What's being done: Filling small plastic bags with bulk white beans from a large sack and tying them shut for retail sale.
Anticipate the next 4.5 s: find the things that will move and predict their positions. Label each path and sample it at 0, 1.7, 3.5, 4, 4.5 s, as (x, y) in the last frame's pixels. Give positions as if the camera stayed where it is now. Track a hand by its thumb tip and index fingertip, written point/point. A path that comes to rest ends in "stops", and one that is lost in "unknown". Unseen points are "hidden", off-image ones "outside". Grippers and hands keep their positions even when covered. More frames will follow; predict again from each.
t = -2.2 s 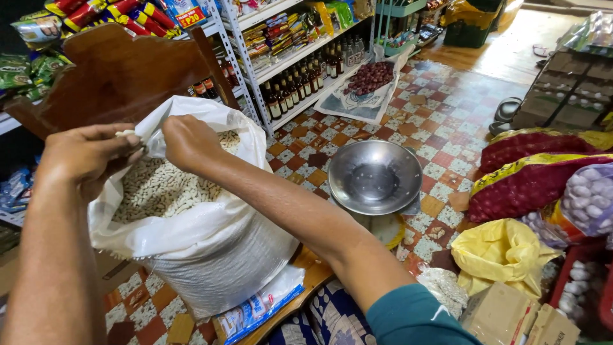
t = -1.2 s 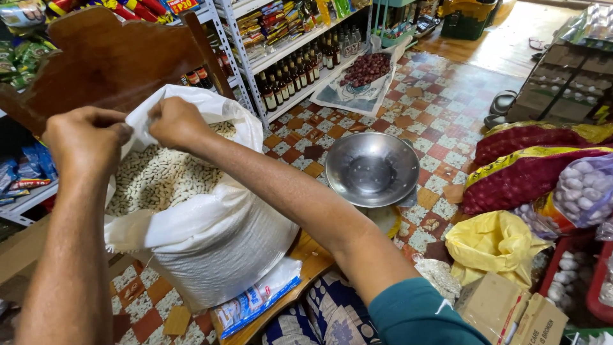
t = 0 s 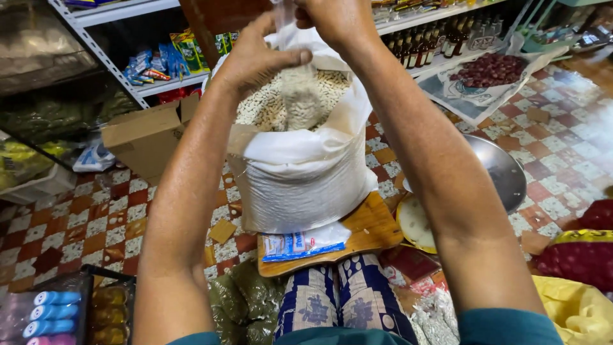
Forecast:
small clear bag of white beans: (299, 88) (494, 173) (482, 180) (433, 148) (327, 82)
left hand: (313, 61)/(306, 25) (272, 215)/(271, 204) (371, 173)/(375, 151) (385, 71)/(378, 46) (345, 35)/(350, 49)
right hand: (292, 12)/(303, 8) (539, 162)/(545, 160) (526, 151)/(533, 155) unknown

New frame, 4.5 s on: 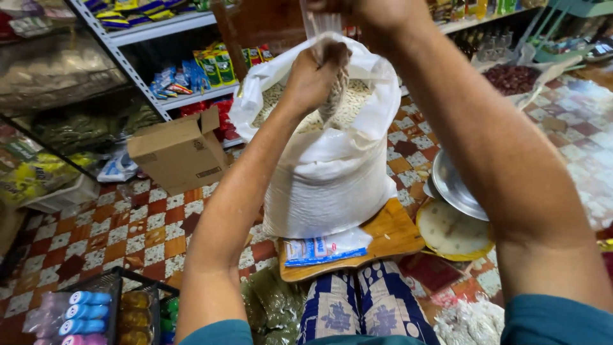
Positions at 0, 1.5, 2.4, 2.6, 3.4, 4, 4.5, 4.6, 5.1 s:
small clear bag of white beans: (332, 84) (322, 106) (358, 95) (360, 100) (371, 109) (379, 115) (367, 146) (355, 150) (355, 71)
left hand: (346, 47)/(351, 59) outside/(306, 11) (331, 65)/(326, 69) (305, 29)/(342, 38) (323, 85)/(324, 101) (323, 84)/(325, 79) (323, 86)/(325, 82) (326, 79)/(328, 72) (354, 92)/(356, 90)
right hand: outside (313, 96)/(312, 97) (336, 61)/(335, 72) (340, 66)/(336, 83) (346, 69)/(346, 68) (370, 81)/(376, 83) (374, 109)/(378, 106) (350, 103)/(349, 95) (346, 53)/(351, 48)

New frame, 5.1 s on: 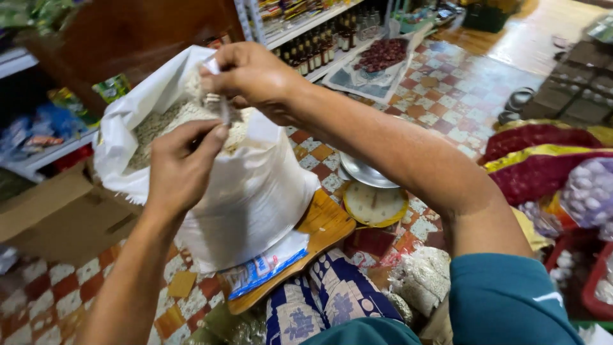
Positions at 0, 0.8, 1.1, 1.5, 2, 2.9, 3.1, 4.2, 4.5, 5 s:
small clear bag of white beans: (218, 103) (208, 129) (208, 136) (208, 133) (216, 135) (220, 132) (218, 132) (230, 132) (227, 133) (227, 138)
left hand: (223, 129)/(227, 124) (180, 90)/(181, 94) (186, 98)/(186, 103) (193, 93)/(194, 96) (196, 101)/(195, 97) (215, 116)/(208, 103) (213, 113)/(214, 106) (223, 116)/(219, 106) (224, 121)/(229, 118) (217, 118)/(225, 120)
right hand: (202, 86)/(206, 79) (197, 79)/(192, 75) (213, 93)/(200, 96) (213, 101)/(209, 98) (210, 103)/(196, 71) (216, 99)/(224, 105) (214, 101)/(217, 105) (220, 113)/(226, 108) (231, 119)/(229, 119) (223, 124)/(221, 112)

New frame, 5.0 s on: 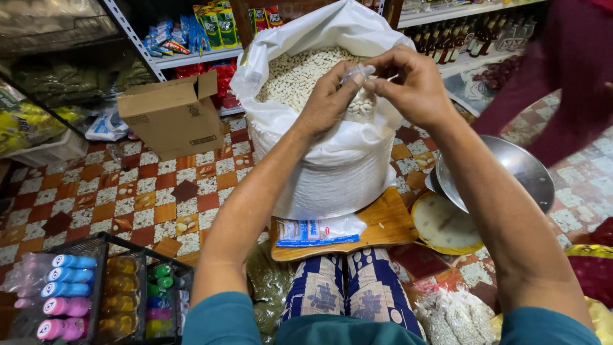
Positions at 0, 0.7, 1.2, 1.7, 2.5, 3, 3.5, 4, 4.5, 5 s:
small clear bag of white beans: (360, 98) (362, 93) (365, 94) (358, 75) (349, 67) (348, 68) (346, 67) (358, 59) (360, 60) (363, 52)
left hand: (362, 75)/(367, 79) (371, 82)/(374, 69) (372, 86)/(379, 61) (367, 39)/(359, 40) (325, 46)/(332, 44) (335, 57)/(320, 77) (338, 58)/(320, 40) (342, 43)/(332, 50) (319, 34)/(335, 50) (316, 39)/(324, 55)
right hand: (364, 83)/(367, 71) (378, 47)/(384, 54) (386, 34)/(391, 45) (340, 101)/(353, 57) (352, 71)/(354, 44) (355, 72)/(360, 65) (351, 72)/(354, 50) (355, 54)/(361, 40) (362, 61)/(372, 46) (361, 62)/(374, 37)

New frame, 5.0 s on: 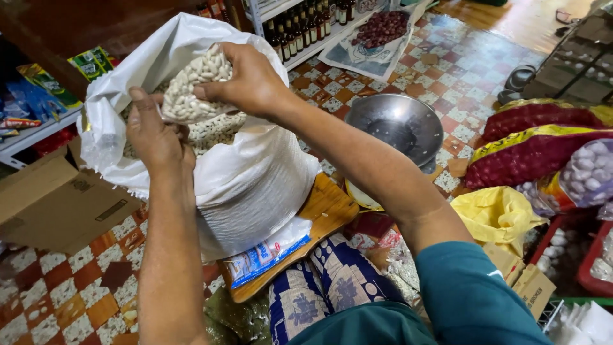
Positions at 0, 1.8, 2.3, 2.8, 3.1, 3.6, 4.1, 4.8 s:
small clear bag of white beans: (196, 86) (437, 266) (431, 274) (423, 258) stops
right hand: (199, 97)/(202, 66) (440, 270)/(454, 274) (420, 277)/(427, 283) (411, 271)/(419, 270) (379, 223)/(368, 222) (324, 213)/(323, 211) (349, 205)/(344, 199) (324, 216)/(322, 217)

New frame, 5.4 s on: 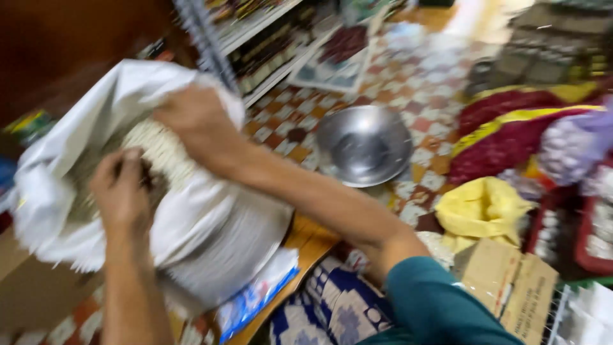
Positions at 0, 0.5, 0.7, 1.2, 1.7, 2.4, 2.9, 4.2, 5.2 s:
empty clear plastic bag: hidden hidden hidden hidden hidden hidden hidden (283, 260) (298, 251)
left hand: (137, 150)/(141, 154) (136, 150)/(136, 146) (138, 151)/(135, 146) (180, 175)/(188, 168) (189, 193)/(198, 165) (125, 142)/(117, 136) (277, 261)/(277, 255) (287, 283)/(281, 272) (287, 262)/(289, 253)
right hand: (163, 118)/(156, 116) (142, 151)/(130, 138) (139, 153)/(122, 135) (290, 205)/(288, 201) (300, 230)/(294, 227) (300, 243)/(289, 234) (297, 251)/(293, 247) (291, 243)/(291, 241) (306, 239)/(309, 236)

